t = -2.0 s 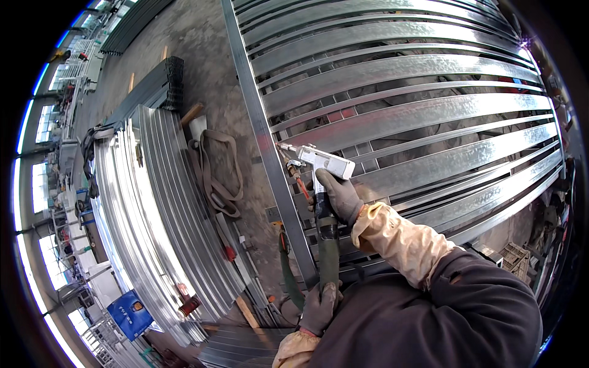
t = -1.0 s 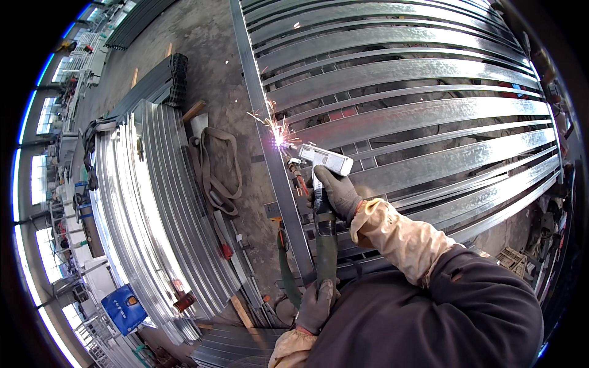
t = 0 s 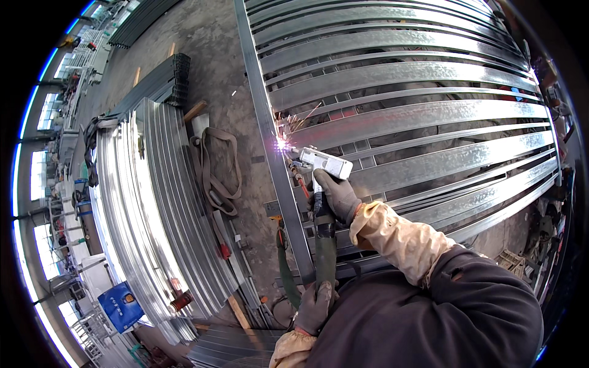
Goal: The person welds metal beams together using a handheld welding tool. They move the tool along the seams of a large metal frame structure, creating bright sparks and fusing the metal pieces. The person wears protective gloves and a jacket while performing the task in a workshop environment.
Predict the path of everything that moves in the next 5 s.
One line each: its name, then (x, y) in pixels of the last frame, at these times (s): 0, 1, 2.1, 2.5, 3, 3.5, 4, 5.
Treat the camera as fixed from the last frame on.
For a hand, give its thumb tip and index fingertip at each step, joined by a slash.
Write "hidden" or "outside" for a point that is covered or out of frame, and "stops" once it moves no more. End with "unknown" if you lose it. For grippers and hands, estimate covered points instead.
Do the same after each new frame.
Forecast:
handheld laser welding gun with sleeved cable: (321, 164) (321, 170) (322, 178) (323, 179) (324, 182) (323, 182) (336, 168) (312, 120)
left hand: (325, 285)/(334, 285) (326, 291)/(335, 289) (325, 297)/(333, 295) (325, 300)/(331, 296) (324, 302)/(327, 296) (321, 301)/(329, 299) (322, 297)/(325, 293) (319, 237)/(323, 242)
right hand: (315, 173)/(312, 176) (315, 180)/(312, 180) (317, 187)/(312, 187) (317, 190)/(312, 187) (317, 190)/(316, 193) (314, 192)/(309, 187) (331, 178)/(324, 181) (309, 125)/(305, 131)

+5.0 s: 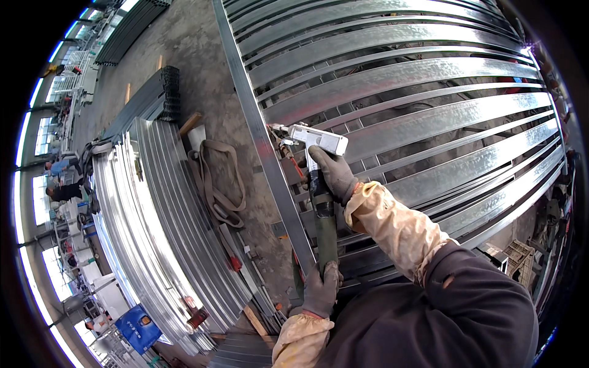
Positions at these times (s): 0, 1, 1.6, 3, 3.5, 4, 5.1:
handheld laser welding gun with sleeved cable: (315, 141) (313, 142) (314, 145) (314, 151) (323, 159) (343, 208) (359, 257)
left hand: (332, 265)/(336, 267) (331, 266)/(334, 269) (331, 268)/(335, 269) (332, 273)/(337, 273) (331, 282)/(337, 282) (326, 331)/(320, 322) (325, 342)/(323, 334)
right hand: (312, 148)/(308, 154) (310, 151)/(306, 155) (310, 154)/(305, 158) (311, 161)/(305, 163) (318, 171)/(312, 174) (343, 219)/(332, 224) (352, 262)/(343, 260)

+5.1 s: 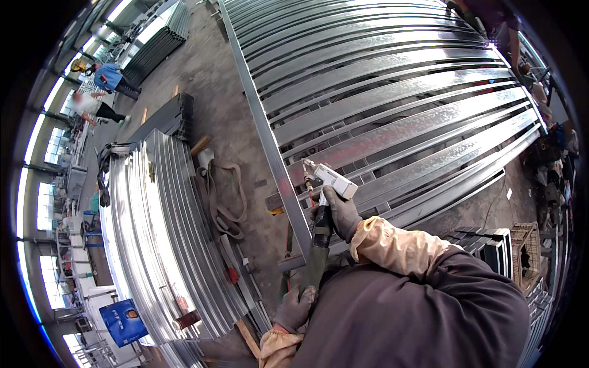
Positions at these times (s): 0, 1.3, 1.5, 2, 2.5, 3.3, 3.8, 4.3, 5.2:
handheld laser welding gun with sleeved cable: (332, 182) (319, 161) (319, 159) (318, 158) (318, 161) (319, 164) (320, 167) (325, 177) (325, 179)
left hand: (311, 291)/(309, 288) (342, 261)/(343, 264) (345, 262)/(345, 264) (345, 260)/(347, 262) (344, 262)/(343, 263) (344, 267)/(344, 267) (341, 270)/(344, 275) (343, 279)/(344, 283) (344, 280)/(344, 280)
right hand: (327, 186)/(320, 192) (316, 166)/(314, 174) (316, 165)/(314, 174) (315, 165)/(312, 173) (315, 169)/(311, 175) (317, 173)/(310, 176) (317, 173)/(311, 178) (323, 182)/(317, 187) (322, 184)/(318, 188)

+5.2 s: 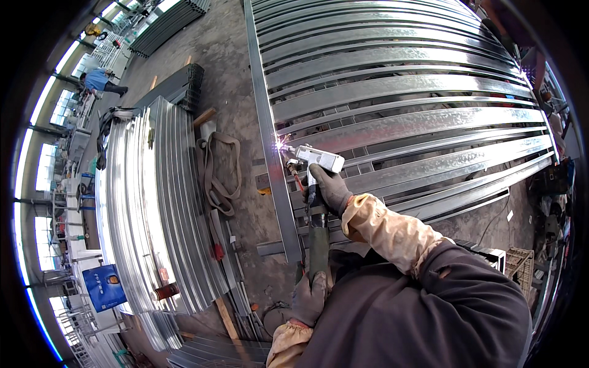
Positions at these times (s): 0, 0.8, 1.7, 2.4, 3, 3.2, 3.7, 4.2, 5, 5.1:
handheld laser welding gun with sleeved cable: (317, 160) (316, 164) (317, 167) (315, 171) (316, 174) (316, 175) (317, 177) (317, 180) stops
left hand: (321, 275)/(322, 274) (321, 278)/(320, 279) (320, 283)/(319, 283) (318, 286)/(318, 284) (318, 289)/(318, 289) (317, 290)/(319, 290) (317, 292)/(319, 291) (318, 294)/(319, 294) (318, 298)/(319, 295) (318, 299)/(318, 295)
right hand: (312, 166)/(308, 170) (311, 170)/(308, 175) (312, 174)/(308, 178) (310, 178)/(307, 183) (311, 181)/(307, 185) (311, 182)/(307, 185) (311, 185)/(307, 188) (312, 188)/(308, 191) stops

